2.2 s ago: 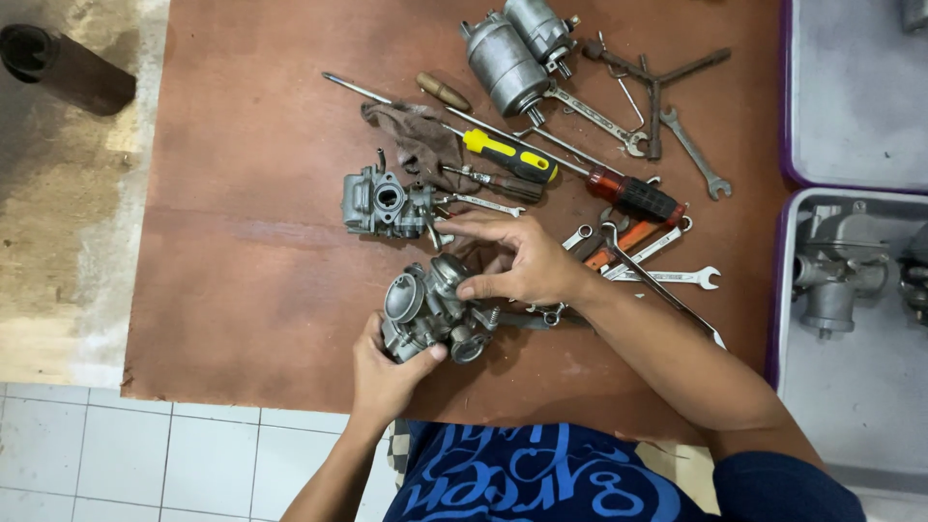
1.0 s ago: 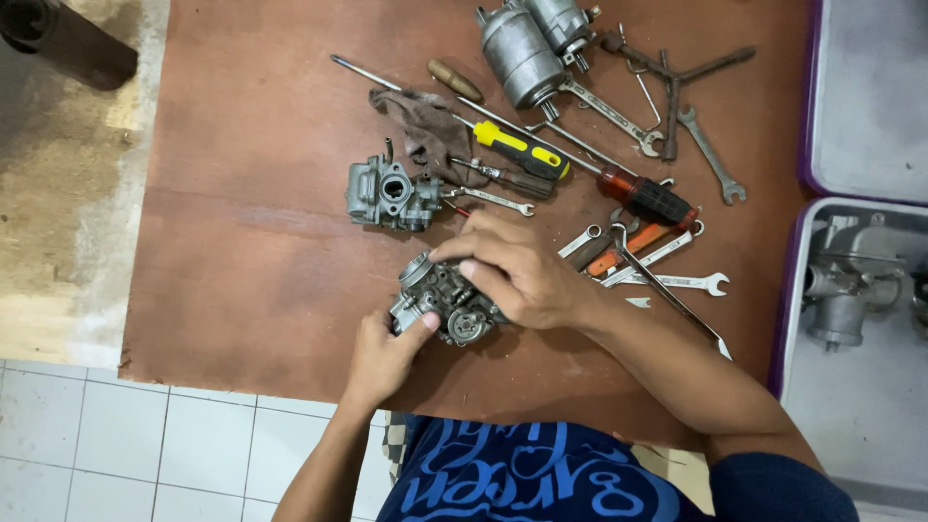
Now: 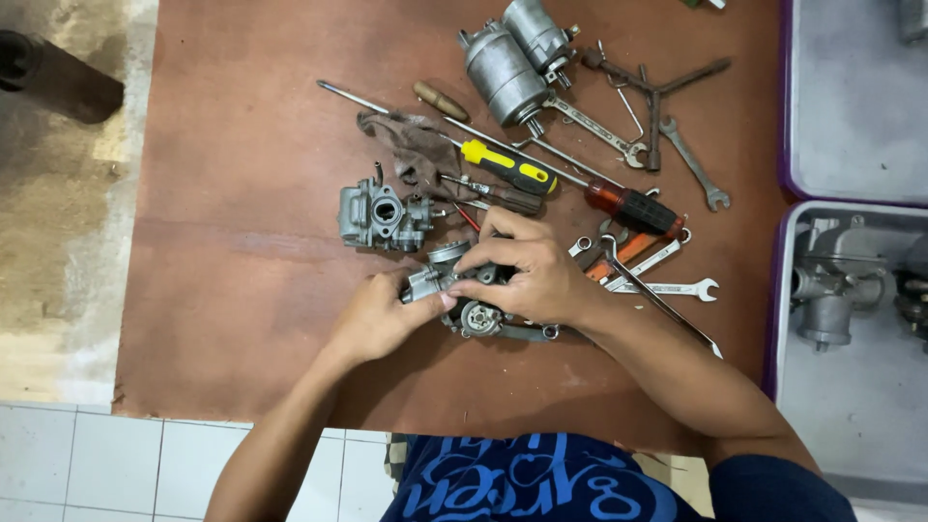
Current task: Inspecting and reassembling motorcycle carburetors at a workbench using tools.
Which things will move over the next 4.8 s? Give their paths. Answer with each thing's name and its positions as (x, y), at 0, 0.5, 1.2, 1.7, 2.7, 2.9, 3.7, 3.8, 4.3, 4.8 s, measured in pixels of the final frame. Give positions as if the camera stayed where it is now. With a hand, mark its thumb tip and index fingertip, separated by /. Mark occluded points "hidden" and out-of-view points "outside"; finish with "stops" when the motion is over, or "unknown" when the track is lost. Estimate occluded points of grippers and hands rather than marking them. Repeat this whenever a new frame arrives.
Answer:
right hand: (452, 286)/(458, 271) (461, 281)/(457, 266) (458, 292)/(452, 270) (463, 288)/(452, 275) (469, 288)/(457, 273) (473, 292)/(456, 285) (542, 256)/(551, 241) (544, 264)/(555, 250) (541, 261)/(509, 231) (510, 301)/(484, 270)

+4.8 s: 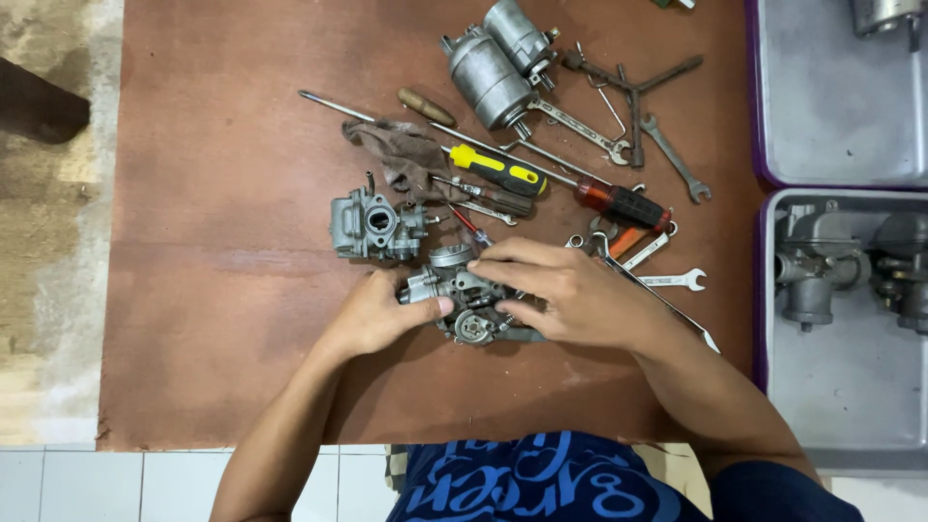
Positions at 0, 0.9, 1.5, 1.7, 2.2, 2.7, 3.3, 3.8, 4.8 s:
left hand: (445, 311)/(419, 306) (447, 314)/(421, 307) (450, 315)/(423, 306) (448, 306)/(422, 304) (446, 294)/(419, 301) (444, 292)/(419, 304) (440, 287)/(415, 305) stops
right hand: (502, 302)/(474, 271) (497, 304)/(461, 282) (500, 302)/(471, 287) (499, 303)/(465, 286) (492, 305)/(461, 287) (495, 307)/(462, 281) (530, 248)/(529, 237) (535, 248)/(541, 241) (453, 288)/(463, 291)

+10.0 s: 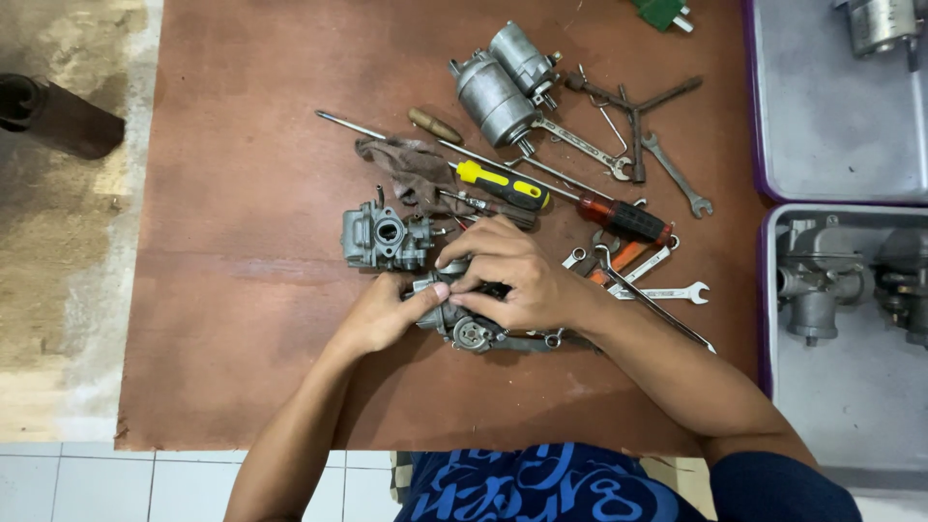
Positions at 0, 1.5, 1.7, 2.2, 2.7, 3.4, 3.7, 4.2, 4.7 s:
dark brown-handled screwdriver: (492, 207) (492, 207) (494, 210) (545, 207) (502, 291) (458, 321) (453, 315) (452, 321) hidden
left hand: (444, 291)/(420, 317) (445, 288)/(422, 313) (446, 288)/(424, 312) (445, 289)/(426, 310) (444, 290)/(426, 311) (434, 293)/(419, 312) (436, 287)/(422, 313) (432, 286)/(416, 308) (425, 278)/(412, 311)
right hand: (445, 303)/(457, 292) (523, 234)/(522, 204) (523, 230)/(526, 211) (586, 212)/(600, 164) (537, 279)/(528, 246) (452, 335)/(422, 326) (450, 342)/(419, 326) (453, 327)/(424, 333) (435, 327)/(412, 328)

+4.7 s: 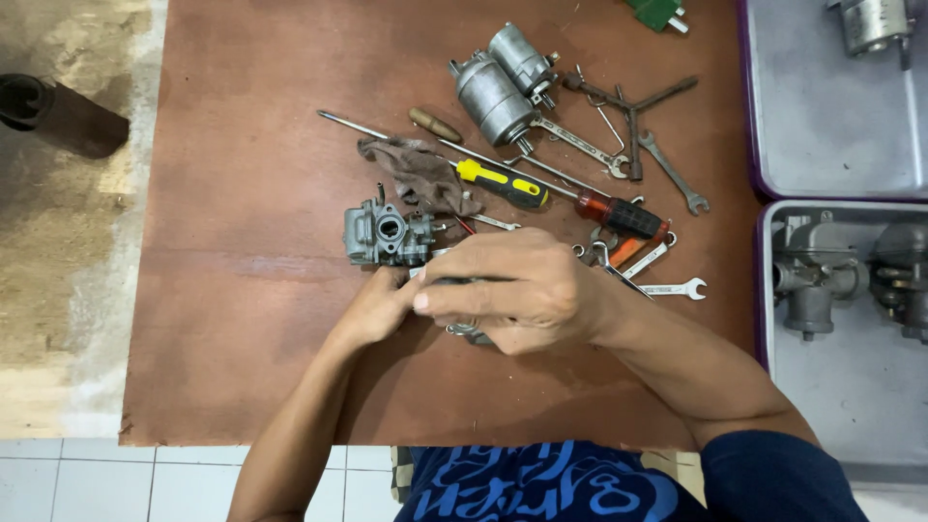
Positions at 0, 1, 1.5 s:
silver carburetor with round cap and pulley: (458, 322) (450, 311) (430, 307)
right hand: (439, 308)/(417, 308) (396, 245)/(445, 296) (398, 238)/(425, 299)

